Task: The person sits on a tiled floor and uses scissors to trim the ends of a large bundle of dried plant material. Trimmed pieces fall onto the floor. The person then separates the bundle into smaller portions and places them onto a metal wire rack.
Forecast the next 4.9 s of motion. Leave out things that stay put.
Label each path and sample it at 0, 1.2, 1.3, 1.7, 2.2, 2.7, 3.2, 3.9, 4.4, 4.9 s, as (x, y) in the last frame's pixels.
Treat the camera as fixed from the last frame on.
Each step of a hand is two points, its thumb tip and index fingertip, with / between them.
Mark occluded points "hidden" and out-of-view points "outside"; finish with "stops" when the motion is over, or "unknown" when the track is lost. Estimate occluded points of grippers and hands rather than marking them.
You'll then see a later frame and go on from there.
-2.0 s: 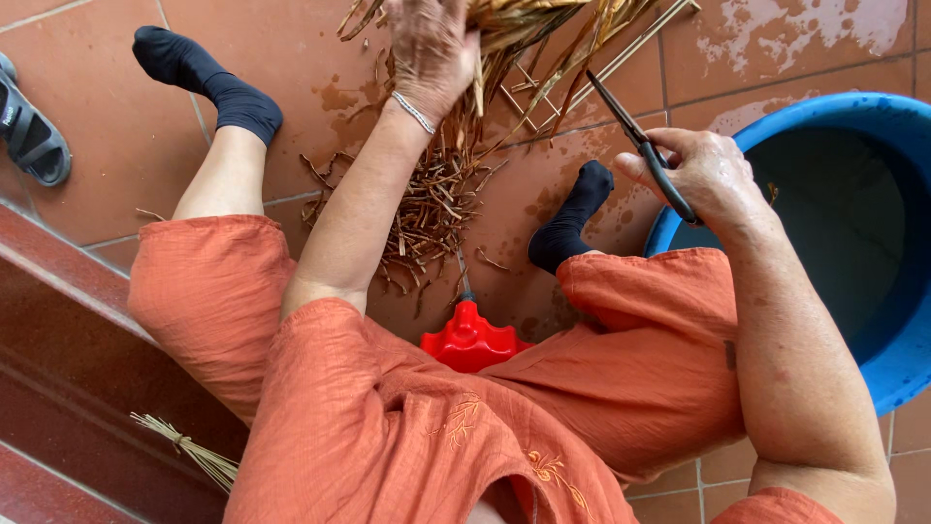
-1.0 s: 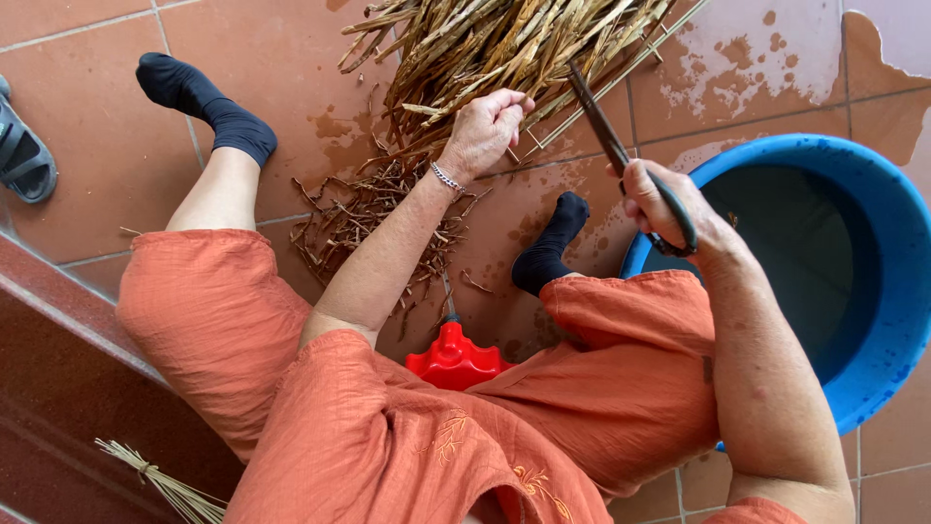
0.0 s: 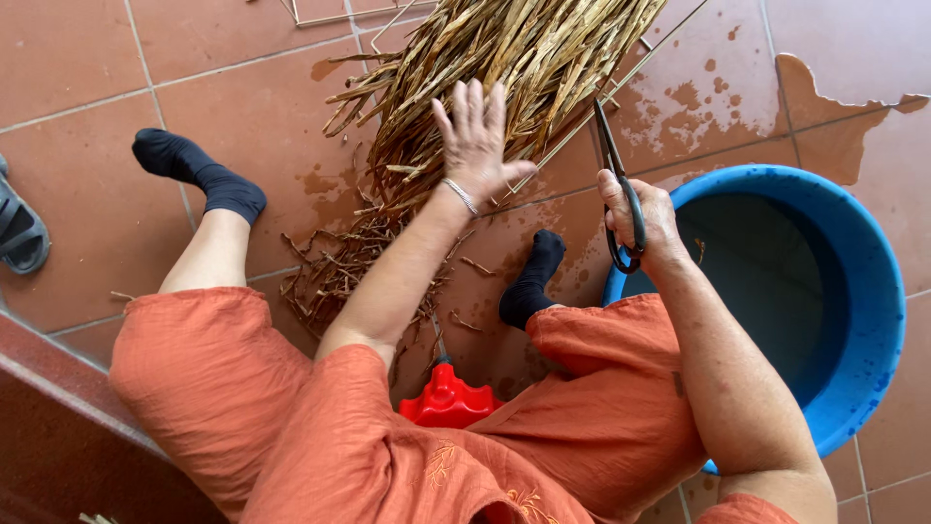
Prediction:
black-handled scissors: (617, 182) (636, 189) (665, 180) (670, 232) (642, 242) (638, 233) (653, 241) (645, 251) hidden hidden
large bundle of dried stalks: (509, 65) (385, 104) (388, 104) (369, 111) (364, 93) (322, 96) (329, 152) (272, 139) (260, 119) (234, 98)
metal wire rack: (589, 116) (399, 199) (400, 198) (394, 196) (389, 193) (324, 179) (271, 202) (231, 221) (249, 228) (246, 225)
metal wire rack: (349, 15) hidden hidden hidden hidden hidden hidden hidden hidden outside
left hand: (537, 174)/(503, 84) (250, 171)/(255, 174) (257, 168)/(262, 171) (414, 194)/(417, 202) (386, 175)/(395, 183) (325, 166)/(333, 167) (236, 182)/(245, 182) (202, 194)/(210, 192) (215, 198)/(222, 194) (217, 215)/(219, 207)
right hand: (604, 173)/(605, 202) (627, 206)/(633, 209) (657, 202)/(661, 193) (645, 249)/(672, 238) (616, 256)/(652, 245) (605, 265)/(646, 253) (631, 284)/(673, 273) (612, 267)/(659, 249) (631, 235)/(659, 216) outside

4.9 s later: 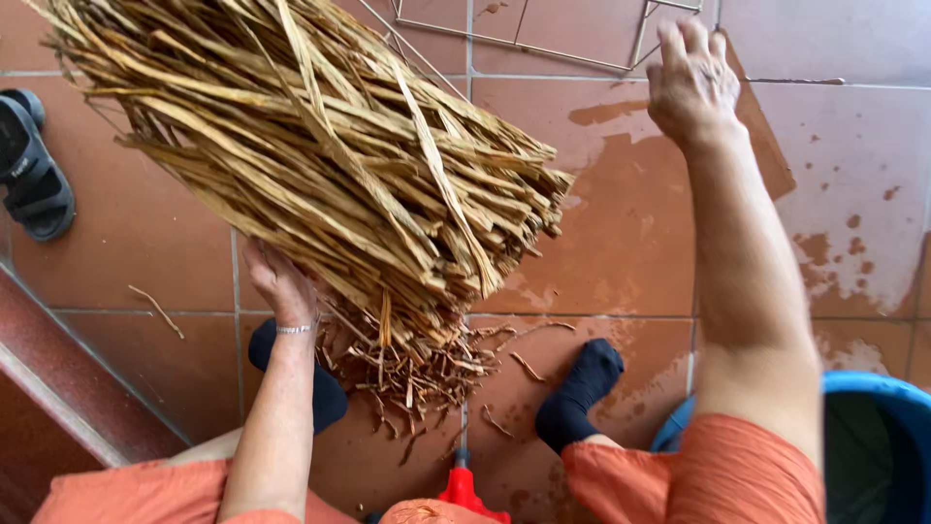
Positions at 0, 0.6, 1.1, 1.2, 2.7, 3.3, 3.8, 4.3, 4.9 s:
large bundle of dried stalks: (320, 146) (381, 174) (376, 182) (361, 183) (366, 191) (347, 178) stops
metal wire rack: (291, 262) (335, 277) (280, 224) (265, 224) hidden (255, 234) stops
metal wire rack: (538, 29) (636, 76) (577, 111) stops
thick bunch of dried stalks: hidden hidden hidden hidden (300, 212) (327, 202) (362, 186) (367, 178) (320, 148)
left hand: (262, 240)/(267, 227) (293, 239)/(287, 222) (343, 242)/(309, 227) (352, 241)/(315, 224) (312, 235)/(329, 223) (315, 214)/(339, 189) (235, 183)/(299, 131) (294, 195)/(340, 145) (429, 170)/(360, 125)
right hand: (656, 72)/(665, 28) (617, 150)/(637, 162) (503, 146)/(543, 73) (440, 147)/(488, 58) (447, 125)/(468, 107) (345, 223)/(385, 151) (341, 221)/(346, 164) (345, 225)/(349, 175) (281, 165)/(246, 95)

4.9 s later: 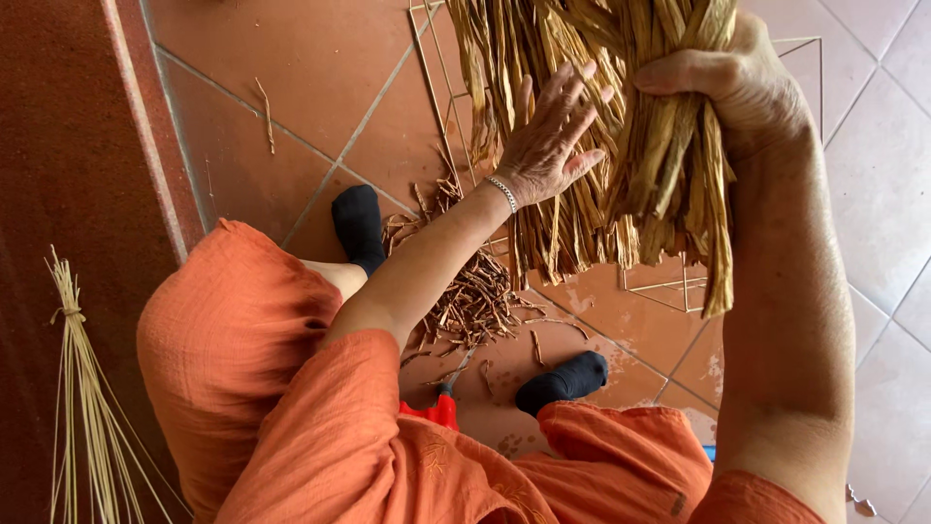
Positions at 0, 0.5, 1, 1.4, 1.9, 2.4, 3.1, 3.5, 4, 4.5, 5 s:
metal wire rack: (676, 277) (676, 277) (676, 277) (676, 277) (676, 277) (676, 277) (676, 277) (676, 277) (691, 305) (661, 285) (668, 286)
thick bunch of dried stalks: (676, 95) (625, 116) (720, 117) (911, 209) outside outside (749, 229) (753, 226) (759, 239) (772, 264) (772, 264)
left hand: (607, 156)/(605, 92) (583, 110)/(590, 104) (609, 167)/(614, 116) (592, 187)/(601, 132) (571, 190)/(582, 135) (560, 193)/(572, 139) (534, 181)/(548, 124) (573, 208)/(588, 178) (649, 268)/(645, 269) (629, 270)/(626, 237) (673, 282)/(731, 269)
right hand: (655, 88)/(640, 25) (616, 160)/(610, 115) (708, 101)/(697, 36) (826, 104)/(813, 26) outside (889, 208)/(889, 164) (725, 291)/(765, 238) (731, 290)/(768, 250) (724, 302)/(770, 260) (761, 294)/(789, 278) (748, 298)/(772, 279)

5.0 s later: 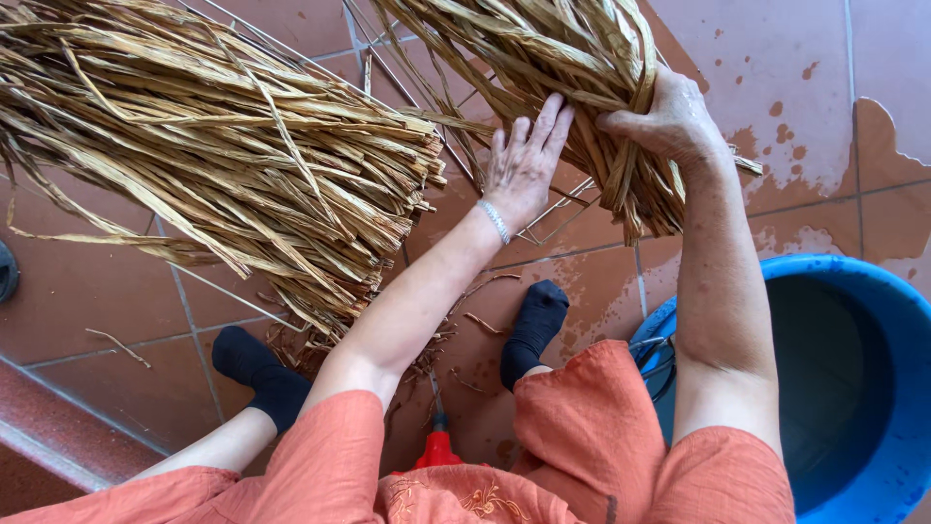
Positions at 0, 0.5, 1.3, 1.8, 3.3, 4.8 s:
large bundle of dried stalks: (225, 146) (225, 146) (225, 146) (225, 146) (225, 146) (203, 205)
thick bunch of dried stalks: (567, 80) (586, 107) (572, 100) hidden (95, 377) (95, 377)
slim bunch of dried stalks: hidden hidden hidden hidden (255, 230) (276, 205)
left hand: (536, 165)/(565, 106) (506, 158)/(523, 132) (529, 206)/(535, 180) (219, 249)/(207, 235) (163, 192)/(172, 169) (284, 172)/(267, 201)
right hand: (607, 118)/(618, 72) (631, 86)/(640, 71) (648, 59)/(647, 42) unknown

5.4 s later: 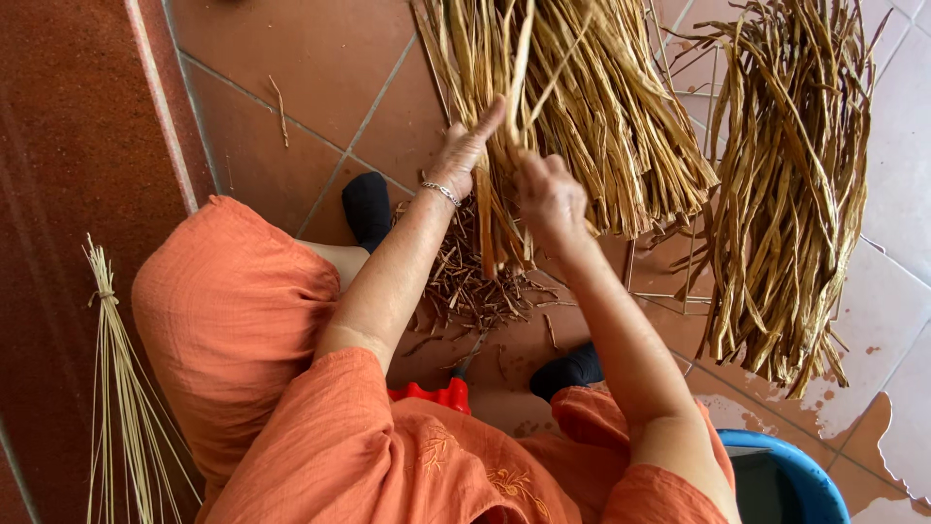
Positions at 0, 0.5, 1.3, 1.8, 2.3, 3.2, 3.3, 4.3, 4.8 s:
slim bunch of dried stalks: (487, 124) (465, 132) (474, 129) (480, 127) (511, 164) (823, 116) (833, 128) (786, 233) (762, 284)
left hand: (500, 110)/(476, 120) (490, 114)/(476, 109) (498, 134)/(489, 131) (501, 127)/(505, 124) (442, 33)/(510, 29) outside (498, 28)/(476, 9) (447, 72)/(446, 61) (435, 81)/(434, 67)
right hand: (521, 168)/(522, 161) (522, 171)/(524, 157) (495, 161)/(497, 159) (462, 191)/(506, 136) (528, 259)/(535, 247) (884, 361)/(890, 350) (909, 349)/(916, 337) (775, 285)/(800, 259) (760, 286)/(796, 269)

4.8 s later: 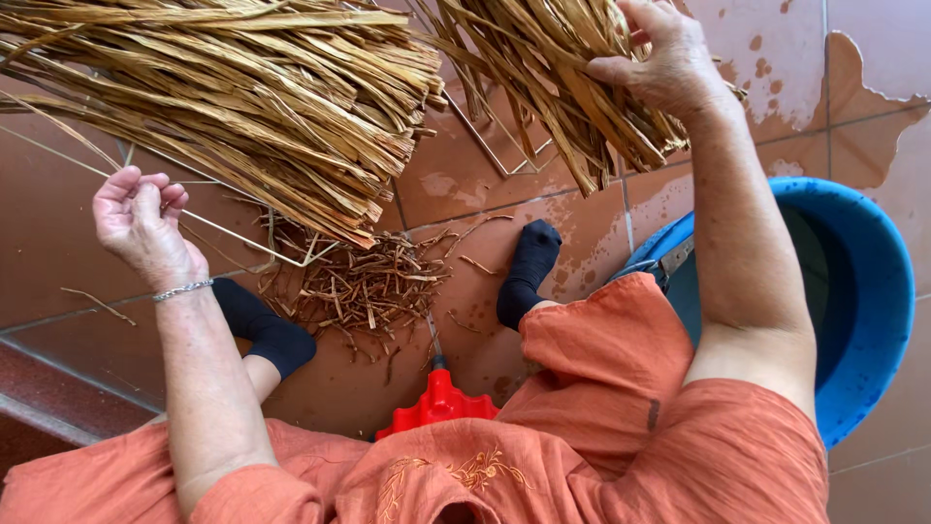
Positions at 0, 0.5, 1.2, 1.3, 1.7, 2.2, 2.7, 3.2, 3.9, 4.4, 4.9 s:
slim bunch of dried stalks: (596, 65) (578, 50) outside outside hidden hidden hidden hidden hidden hidden hidden
few loose dried stalks: hidden hidden hidden hidden hidden (294, 162) (244, 163) (241, 127) (254, 164) (286, 249) (187, 252)
left hand: (149, 180)/(132, 171) (524, 168)/(541, 102) (425, 194)/(431, 186) (325, 212)/(327, 207) (227, 203)/(227, 194) (301, 193)/(303, 169) (251, 189)/(292, 191) (214, 106)/(234, 95) (292, 200)/(316, 203) (323, 279)/(341, 283) (73, 201)/(118, 185)
right hand: (595, 69)/(612, 21) (587, 71)/(609, 18) (610, 83)/(610, 50) (604, 85)/(605, 53) (511, 131)/(512, 125) (436, 221)/(432, 202) (468, 213)/(464, 192) (473, 221)/(468, 200) (409, 287)/(399, 254) (377, 293)/(383, 271) (298, 295)/(291, 275)

